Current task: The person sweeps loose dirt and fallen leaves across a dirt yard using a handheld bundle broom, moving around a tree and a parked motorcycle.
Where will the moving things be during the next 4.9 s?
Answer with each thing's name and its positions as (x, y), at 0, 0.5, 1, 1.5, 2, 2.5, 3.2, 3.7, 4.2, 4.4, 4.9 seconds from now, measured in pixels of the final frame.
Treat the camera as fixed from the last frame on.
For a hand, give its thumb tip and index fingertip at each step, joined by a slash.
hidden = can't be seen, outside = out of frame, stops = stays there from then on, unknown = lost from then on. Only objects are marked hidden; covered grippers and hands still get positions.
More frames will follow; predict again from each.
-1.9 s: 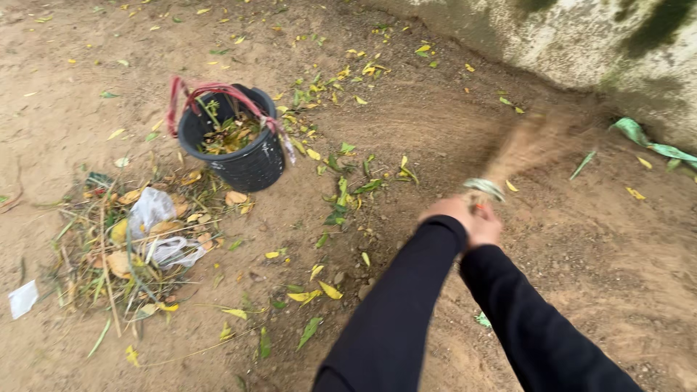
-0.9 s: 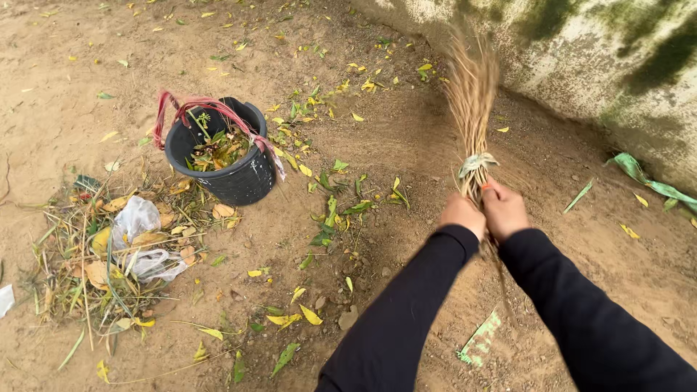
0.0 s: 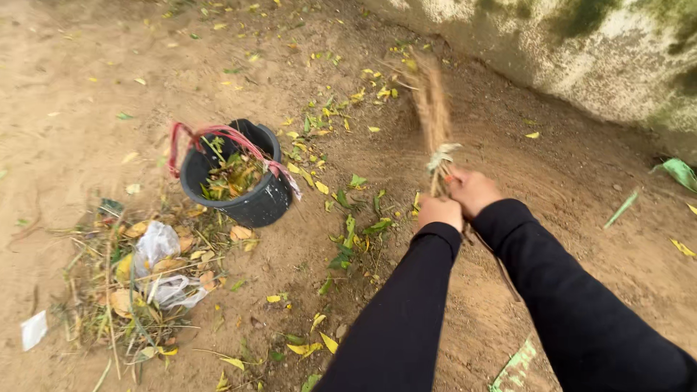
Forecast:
twig bundle broom: (438, 139) (441, 137) (421, 141) (392, 155) (440, 115) (481, 124) (477, 100) (422, 87) (393, 110) (449, 81) (376, 117)
left hand: (443, 200)/(433, 203) (443, 188)/(432, 193) (461, 193)/(438, 198) (420, 194)/(416, 206) (470, 161)/(458, 172) (477, 167)/(473, 173) (470, 141)/(463, 153) (435, 151)/(441, 160) (425, 159)/(418, 165) (449, 137)/(446, 146) (401, 156)/(397, 164)
right hand: (453, 184)/(446, 172) (456, 183)/(453, 176) (466, 182)/(458, 174) (431, 193)/(423, 184) (482, 154)/(477, 147) (491, 159)/(487, 161) (474, 135)/(470, 137) (446, 134)/(441, 123) (430, 143)/(421, 135) (462, 126)/(461, 115) (411, 147)/(403, 136)

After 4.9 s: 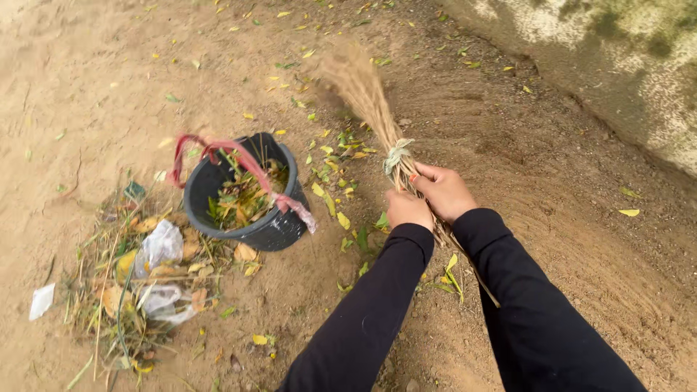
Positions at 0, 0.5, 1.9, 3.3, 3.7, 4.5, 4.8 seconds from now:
twig bundle broom: (387, 137) (373, 153) (386, 169) (387, 181) (407, 156) (407, 130) (495, 112)
left hand: (405, 185)/(401, 192) (395, 202)/(382, 211) (372, 245)/(369, 247) (389, 268)/(384, 261) (398, 230)/(392, 230) (440, 177)/(420, 177) (492, 157)/(470, 155)
right hand: (417, 178)/(413, 163) (394, 196)/(390, 182) (389, 234)/(394, 218) (405, 254)/(412, 232) (415, 218)/(418, 202) (443, 172)/(437, 164) (499, 156)/(493, 152)

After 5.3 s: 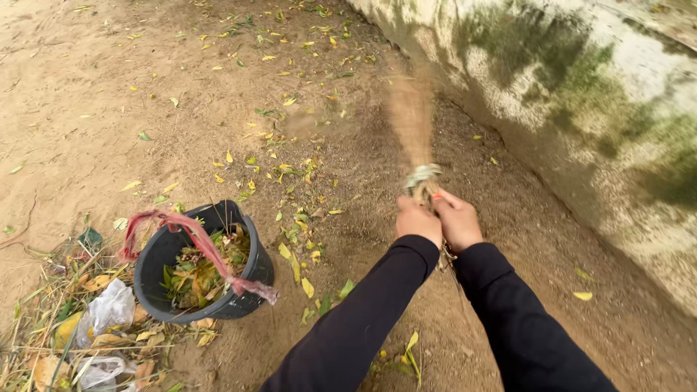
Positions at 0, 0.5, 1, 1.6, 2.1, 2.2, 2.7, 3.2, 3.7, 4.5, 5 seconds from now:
twig bundle broom: (418, 157) (359, 167) (395, 159) (432, 151) (386, 139) (404, 141) (369, 137) (355, 143) (403, 136) (341, 156) (399, 138)
left hand: (427, 209)/(414, 208) (397, 218)/(383, 219) (401, 199)/(380, 205) (428, 183)/(408, 188) (400, 181)/(386, 189) (406, 178)/(387, 182) (386, 185)/(370, 190) (385, 170)/(365, 184) (413, 172)/(392, 181) (356, 195)/(340, 205) (402, 173)/(383, 178)
right hand: (437, 200)/(433, 191) (401, 209)/(396, 201) (400, 201)/(396, 198) (431, 190)/(429, 185) (406, 179)/(402, 172) (410, 182)/(406, 176) (392, 181)/(388, 172) (383, 176)/(376, 170) (414, 178)/(411, 172) (352, 198)/(349, 184) (398, 180)/(396, 172)

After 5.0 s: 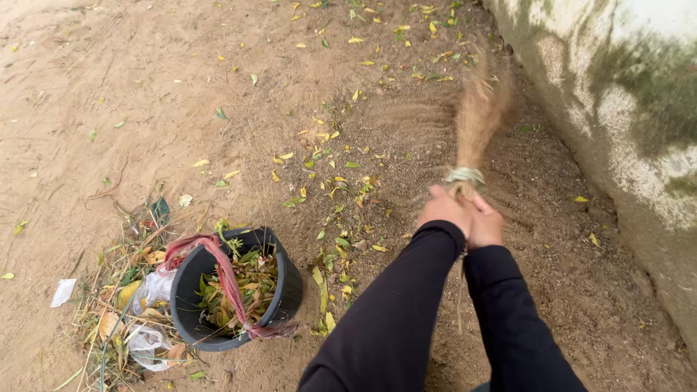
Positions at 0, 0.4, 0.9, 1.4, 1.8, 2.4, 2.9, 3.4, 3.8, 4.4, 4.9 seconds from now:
twig bundle broom: (470, 156) (441, 148) (460, 124) (472, 110) (460, 80) (463, 93) (493, 66) (435, 67) (450, 62) (486, 62) (459, 39)
left hand: (464, 200)/(441, 200) (459, 200)/(437, 205) (479, 157)/(457, 165) (484, 140)/(460, 146) (483, 120)/(463, 127) (470, 126)/(447, 136) (497, 106)/(475, 110) (468, 98)/(447, 112) (461, 89)/(440, 101) (489, 88)/(466, 98) (482, 71)/(464, 80)
right hand: (461, 201)/(461, 190) (461, 205)/(459, 191) (479, 164)/(472, 158) (489, 155)/(485, 150) (485, 120)/(481, 114) (472, 146)/(466, 145) (499, 115)/(495, 110) (467, 108)/(462, 99) (461, 103)/(457, 98) (488, 100)/(481, 97) (487, 85)/(481, 77)

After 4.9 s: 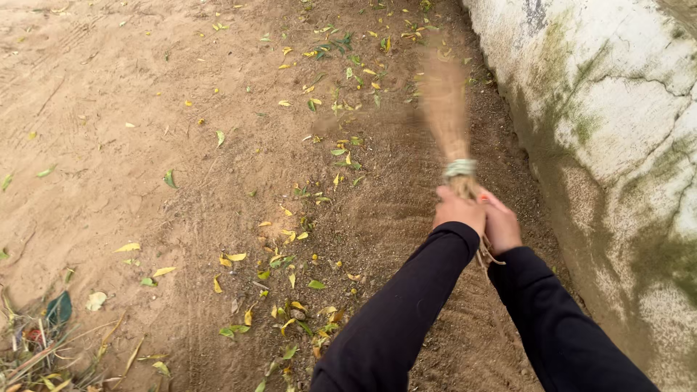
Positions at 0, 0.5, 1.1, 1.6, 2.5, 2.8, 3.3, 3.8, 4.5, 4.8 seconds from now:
twig bundle broom: (454, 147) (388, 150) (403, 140) (434, 132) (392, 118) (462, 88) (409, 104) (437, 97) (448, 74) (411, 65)
left hand: (475, 199)/(452, 201) (426, 192)/(405, 203) (434, 186)/(414, 195) (446, 171)/(420, 176) (432, 151)/(408, 159) (471, 131)/(455, 137) (423, 154)/(411, 160) (436, 137)/(423, 147) (447, 112)/(431, 120) (441, 113)/(424, 123)
right hand: (479, 206)/(475, 190) (426, 192)/(419, 183) (432, 188)/(427, 176) (444, 177)/(439, 166) (440, 160)/(430, 154) (483, 133)/(479, 128) (426, 144)/(422, 134) (440, 136)/(437, 133) (449, 102)/(446, 98) (439, 102)/(434, 95)

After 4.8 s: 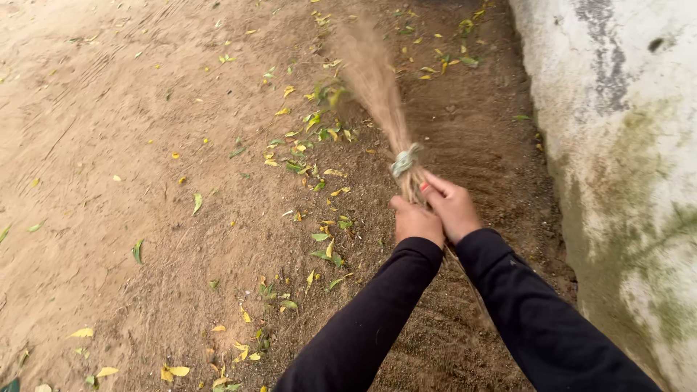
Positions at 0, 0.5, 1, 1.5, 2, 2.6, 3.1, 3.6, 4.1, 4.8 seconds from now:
twig bundle broom: (395, 136) (433, 123) (430, 128) (388, 85) (376, 120) (464, 111) (434, 52) (452, 83) (448, 74) (466, 67)
left hand: (428, 198)/(409, 205) (446, 173)/(424, 180) (428, 177)/(409, 179) (402, 145)/(386, 153) (386, 158)/(373, 168) (455, 156)/(436, 153) (457, 94)/(439, 101) (457, 115)/(441, 125) (455, 111)/(440, 119) (478, 112)/(462, 117)
right hand: (425, 186)/(425, 171) (444, 168)/(444, 160) (427, 180)/(424, 175) (405, 139)/(405, 120) (398, 164)/(393, 160) (466, 155)/(468, 150) (471, 90)/(464, 85) (473, 131)/(472, 122) (462, 116)/(464, 107) (490, 116)/(487, 108)

